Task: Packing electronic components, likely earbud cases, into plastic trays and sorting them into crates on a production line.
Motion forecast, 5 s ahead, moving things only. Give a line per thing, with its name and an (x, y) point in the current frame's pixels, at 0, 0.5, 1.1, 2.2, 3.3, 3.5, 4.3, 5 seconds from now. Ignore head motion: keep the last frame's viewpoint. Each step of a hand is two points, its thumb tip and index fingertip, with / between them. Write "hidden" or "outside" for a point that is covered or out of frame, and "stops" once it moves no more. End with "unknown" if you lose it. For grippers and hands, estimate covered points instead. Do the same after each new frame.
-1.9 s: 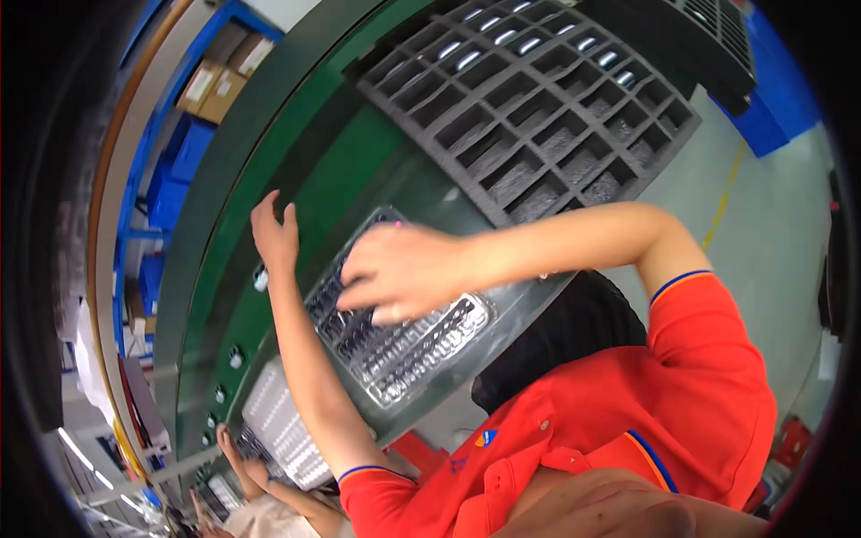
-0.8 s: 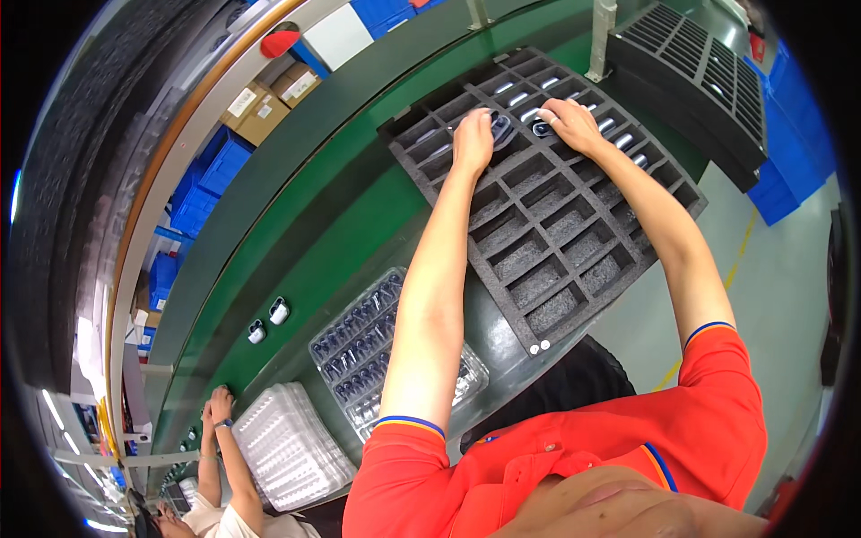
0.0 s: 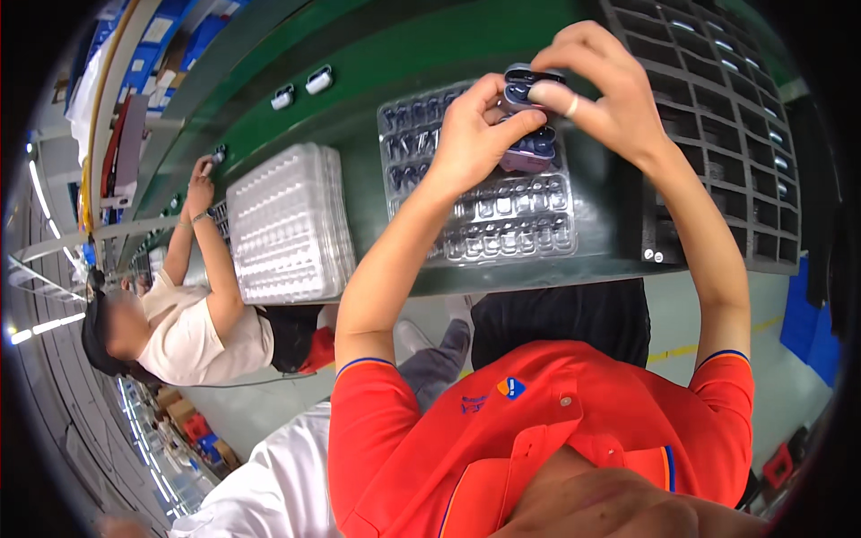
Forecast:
earbud charging case: (531, 86) hidden hidden (237, 127) stops
earbud charging case: (530, 148) (395, 78) (362, 77) hidden (292, 88) stops
left hand: (541, 117)/(527, 96) (399, 49)/(391, 44) (378, 40)/(379, 50) (422, 36)/(422, 12) (388, 109)/(387, 92) (372, 184)/(370, 173) (417, 215)/(408, 200) (681, 31)/(670, 21)
right hand: (544, 91)/(543, 63) (461, 163)/(450, 149) (413, 207)/(397, 186) (456, 96)/(460, 92) (425, 209)/(421, 192) (422, 215)/(419, 196) (437, 176)/(418, 151) (721, 79)/(716, 63)

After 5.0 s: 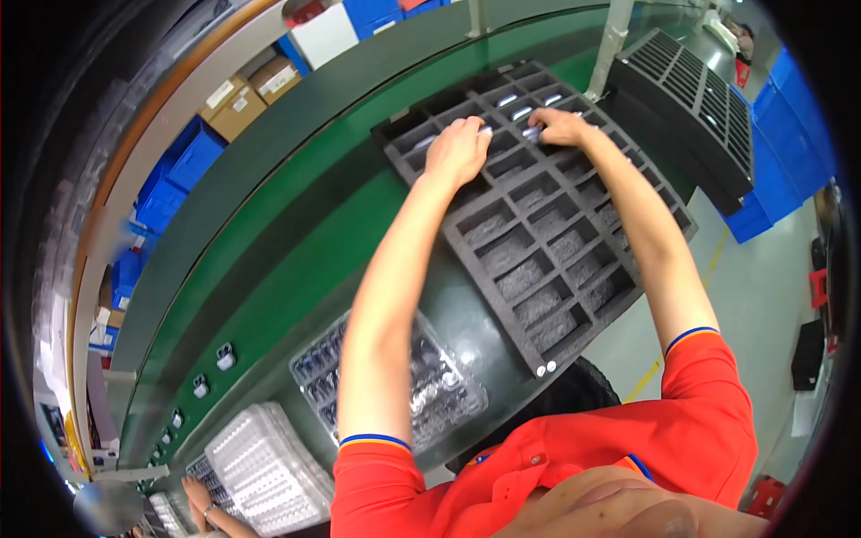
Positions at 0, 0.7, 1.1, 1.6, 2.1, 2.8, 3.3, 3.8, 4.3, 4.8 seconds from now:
earbud charging case: (533, 130) (534, 124) (539, 118) (407, 290) (325, 321) (234, 357) (198, 371) stops
earbud charging case: (484, 132) (492, 130) (466, 130) (428, 328) (355, 322) (345, 321) (337, 319) (350, 286) (294, 252) (277, 254)
left hand: (481, 137)/(470, 132) (487, 132)/(477, 134) (442, 116)/(448, 121) (436, 286)/(425, 268) (349, 284)/(341, 282) (230, 274)/(246, 273) (358, 323)/(324, 293) (369, 298)/(349, 256) (296, 254)/(282, 240) (286, 248)/(275, 243)
right hand: (539, 137)/(529, 125) (532, 124)/(533, 126) (543, 102)/(547, 116) (417, 237)/(432, 240) (352, 261)/(353, 253) (374, 412)/(354, 404) (364, 320)/(351, 308) (359, 268)/(354, 266) (384, 406)/(373, 400) (377, 412)/(379, 403)

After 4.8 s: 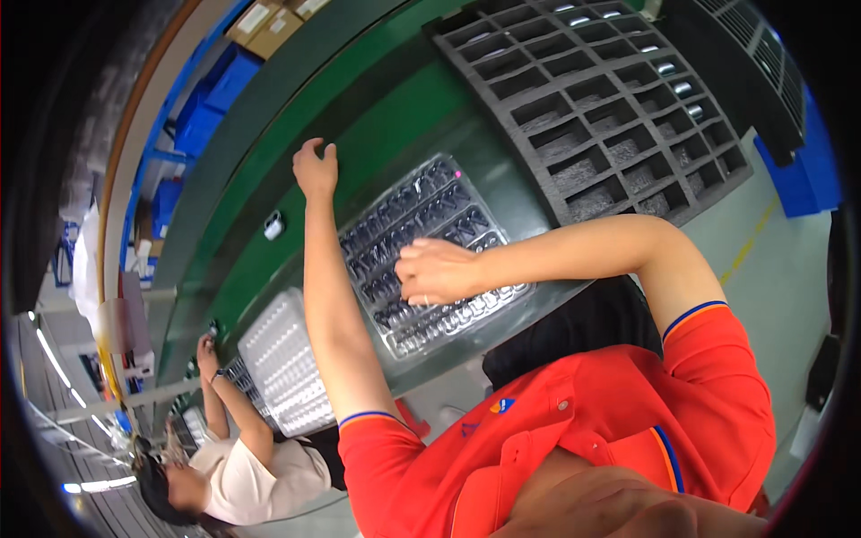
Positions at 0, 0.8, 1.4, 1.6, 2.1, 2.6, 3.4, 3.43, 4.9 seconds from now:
earbud charging case: (320, 151) (287, 211) stops
earbud charging case: hidden (503, 31) (489, 50) (471, 121) (381, 173) (326, 162) (253, 244) stops
left hand: (329, 143)/(318, 139) (510, 63)/(499, 61) (508, 96)/(482, 69) (491, 153)/(452, 101) (435, 159)/(421, 134) (314, 168)/(296, 156) (473, 47)/(467, 48) (479, 50)/(470, 51) (435, 136)/(418, 101)
right hand: (415, 306)/(417, 296) (532, 51)/(534, 51) (503, 78)/(491, 72) (487, 100)/(477, 115) (460, 113)/(449, 107) (433, 299)/(427, 287) (470, 126)/(461, 129) (485, 82)/(480, 81) (454, 136)/(449, 123)

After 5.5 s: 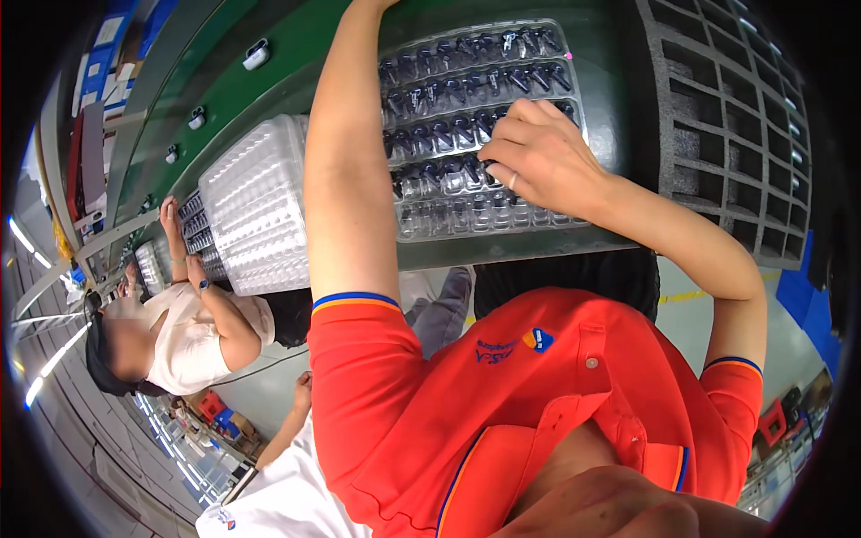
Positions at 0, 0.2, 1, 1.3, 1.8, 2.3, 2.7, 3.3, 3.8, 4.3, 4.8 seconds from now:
black foam compartment tray: (729, 134) (729, 134) (720, 118) (709, 136) stops
earbud charging case: hidden hidden (733, 37) (713, 28) (735, 52) (613, 69) (506, 54) (537, 10) outside stops
earbud charging case: hidden hidden hidden hidden hidden hidden hidden hidden (790, 237) (775, 185) (784, 187)
earbud charging case: hidden hidden hidden hidden hidden hidden hidden hidden (814, 203) (810, 184) (806, 167)
left hand: outside outside (673, 68)/(669, 53) (700, 20)/(701, 8) (733, 64)/(726, 23) (629, 103)/(628, 25) (537, 69)/(534, 5) outside outside (766, 147)/(766, 131) (776, 121)/(772, 125)
right hand: (497, 173)/(488, 155) (535, 144)/(523, 104) (756, 58)/(755, 46) (716, 43)/(707, 10) (743, 49)/(730, 36) (629, 69)/(637, 58) (530, 54)/(530, 25) (520, 158)/(514, 135) (730, 130)/(733, 102) (769, 181)/(777, 168) (772, 178)/(777, 168)

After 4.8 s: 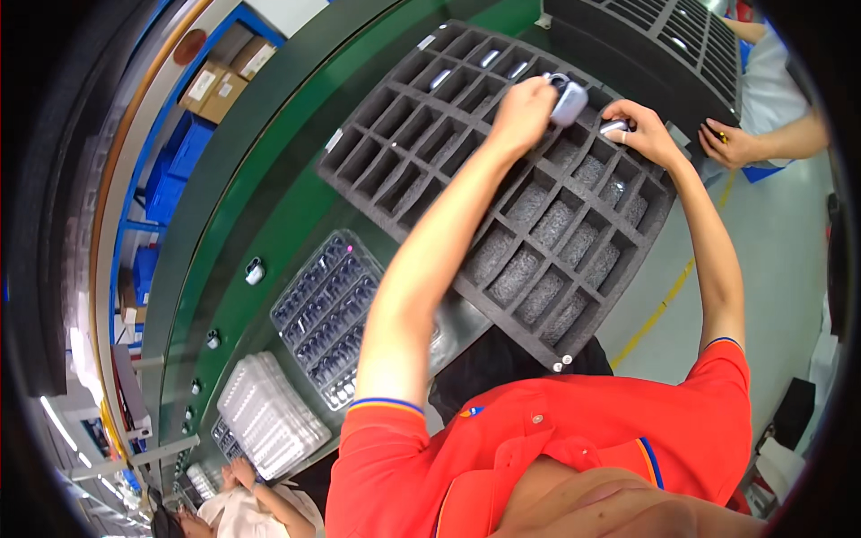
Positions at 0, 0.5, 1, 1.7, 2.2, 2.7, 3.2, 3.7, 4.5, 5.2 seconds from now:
earbud charging case: (615, 129) (324, 290) (270, 327) (260, 259) (198, 381) stops
earbud charging case: (568, 101) (321, 340) (282, 362) (257, 289) (251, 324) (286, 297) (256, 248) (205, 350) stops
earbud charging case: hidden hidden hidden hidden hidden hidden hidden hidden (575, 96) (326, 277)
earbud charging case: hidden hidden hidden hidden hidden hidden hidden hidden (548, 67) (330, 321)
left hand: (551, 93)/(558, 98) (392, 267)/(379, 244) (326, 303)/(317, 302) (275, 247)/(281, 254) (336, 280)/(300, 244) (340, 284)/(297, 251) (274, 235)/(262, 223) (412, 112)/(411, 98) (559, 98)/(546, 85) (360, 275)/(362, 271)
right hand: (611, 133)/(608, 117) (362, 224)/(371, 213) (287, 309)/(277, 298) (385, 325)/(367, 312) (302, 262)/(303, 252) (285, 301)/(273, 283) (394, 322)/(379, 314) (532, 72)/(529, 64) (576, 108)/(572, 92) (332, 236)/(325, 230)

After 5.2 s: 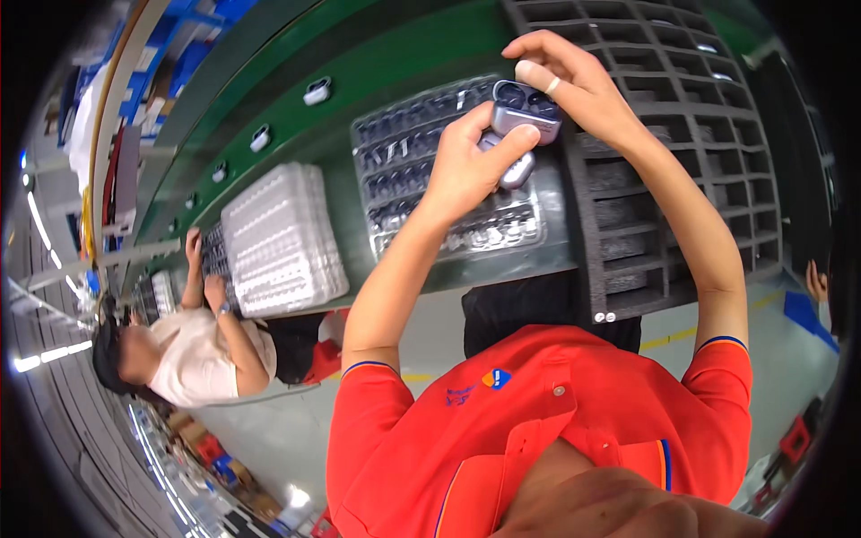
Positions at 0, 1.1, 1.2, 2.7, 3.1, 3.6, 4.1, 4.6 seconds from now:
earbud charging case: (526, 112) hidden hidden (324, 76) stops
earbud charging case: (509, 159) hidden hidden (444, 42) (411, 53) (421, 38) stops
earbud charging case: hidden hidden hidden hidden (733, 77) (719, 82) (712, 87) (712, 73)
left hand: (539, 134)/(527, 131) (349, 60)/(353, 65) (338, 62)/(347, 62) (458, 55)/(436, 34) (403, 72)/(395, 52) (657, 15)/(650, 14) (664, 40)/(657, 29) (675, 42)/(670, 33)
right hand: (527, 78)/(514, 68) (536, 186)/(532, 174) (536, 186)/(534, 176) (539, 232)/(536, 217) (518, 236)/(526, 232) (718, 85)/(721, 81) (712, 91)/(707, 80) (722, 59)/(714, 70)

